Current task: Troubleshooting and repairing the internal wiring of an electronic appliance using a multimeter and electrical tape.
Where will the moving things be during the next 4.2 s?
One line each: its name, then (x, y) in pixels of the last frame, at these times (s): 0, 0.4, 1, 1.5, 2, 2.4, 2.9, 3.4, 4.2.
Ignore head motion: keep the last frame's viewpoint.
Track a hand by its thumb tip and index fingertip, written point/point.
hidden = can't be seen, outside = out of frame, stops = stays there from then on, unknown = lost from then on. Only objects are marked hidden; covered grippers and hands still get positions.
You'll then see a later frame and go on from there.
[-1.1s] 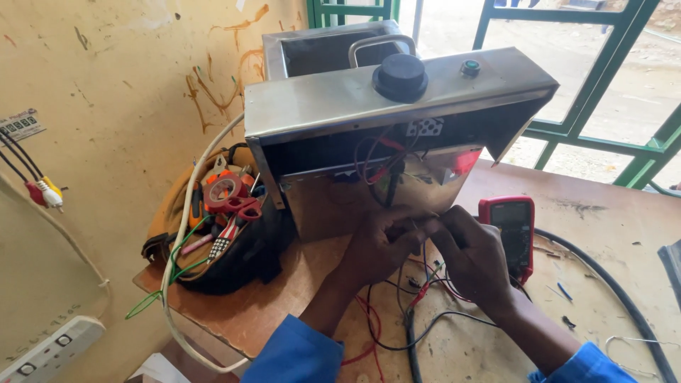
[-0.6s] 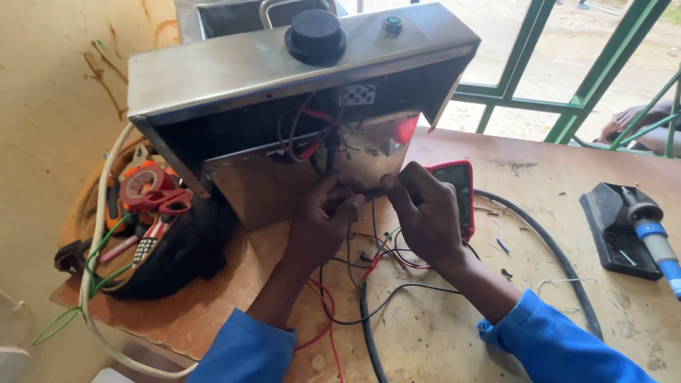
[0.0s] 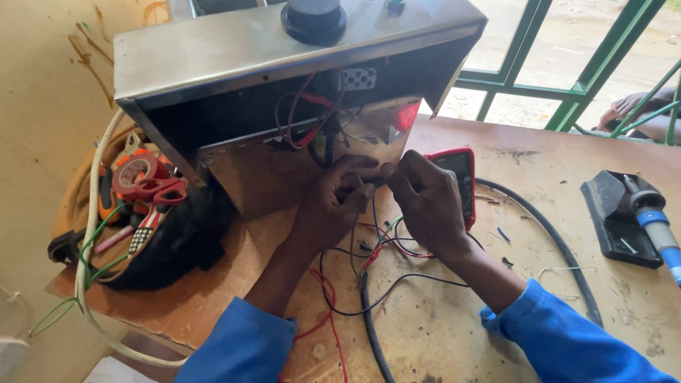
black multimeter probe: (376, 182) (372, 182) hidden hidden (394, 197) (366, 214) (361, 192) (362, 190) (359, 187)
black power cable with exposed wire ends: (364, 277) (362, 276) (360, 278) (354, 278) (355, 282) (349, 292) stops
left hand: (372, 185)/(380, 165) (372, 187)/(381, 169) (376, 191)/(377, 181) (369, 181)/(371, 183) (363, 195)/(369, 173) (365, 206)/(377, 189) (365, 201)/(369, 204) stops
right hand: (387, 165)/(399, 187) (380, 167)/(385, 191) (376, 168)/(381, 188) (369, 180)/(371, 186) (380, 167)/(378, 161) (334, 180)/(358, 170) (292, 9)/outside (281, 28)/(287, 7) (271, 16)/(300, 11)

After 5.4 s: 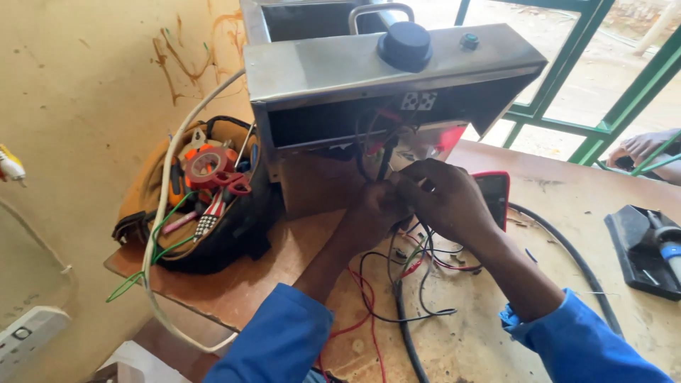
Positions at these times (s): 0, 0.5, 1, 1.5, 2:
black multimeter probe: hidden (431, 154) (445, 230) (436, 196) (426, 198)
left hand: (411, 203)/(409, 208) (408, 200)/(414, 198) (416, 204)/(412, 205) (417, 204)/(421, 201) (412, 212)/(416, 207)
right hand: (393, 177)/(400, 180) (441, 148)/(430, 146) (479, 244)/(447, 233) (441, 213)/(431, 212) (426, 199)/(413, 201)

